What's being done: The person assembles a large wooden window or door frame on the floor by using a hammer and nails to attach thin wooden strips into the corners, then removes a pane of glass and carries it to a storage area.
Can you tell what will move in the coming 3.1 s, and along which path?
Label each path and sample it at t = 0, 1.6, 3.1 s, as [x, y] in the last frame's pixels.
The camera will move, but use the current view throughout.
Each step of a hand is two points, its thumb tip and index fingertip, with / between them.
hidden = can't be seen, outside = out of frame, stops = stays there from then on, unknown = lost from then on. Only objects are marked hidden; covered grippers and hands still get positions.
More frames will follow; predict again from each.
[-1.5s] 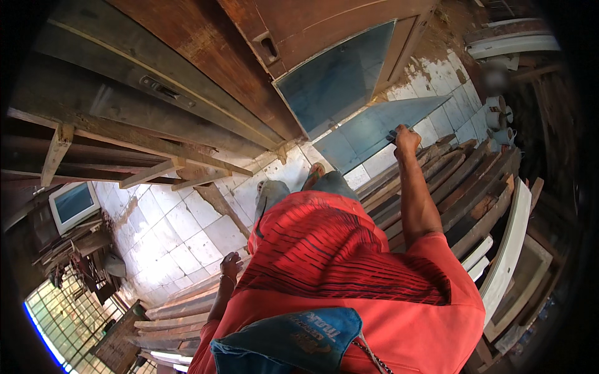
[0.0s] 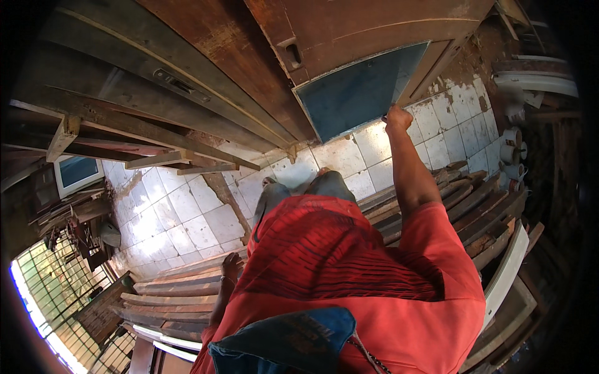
blue-tinted glass pane: [357, 93] [331, 108] hidden
left hand: [235, 254]/[238, 254] [200, 256]/[202, 253] [142, 229]/[144, 229]
right hand: [393, 103]/[391, 110] [289, 211]/[296, 214] [124, 145]/[126, 142]

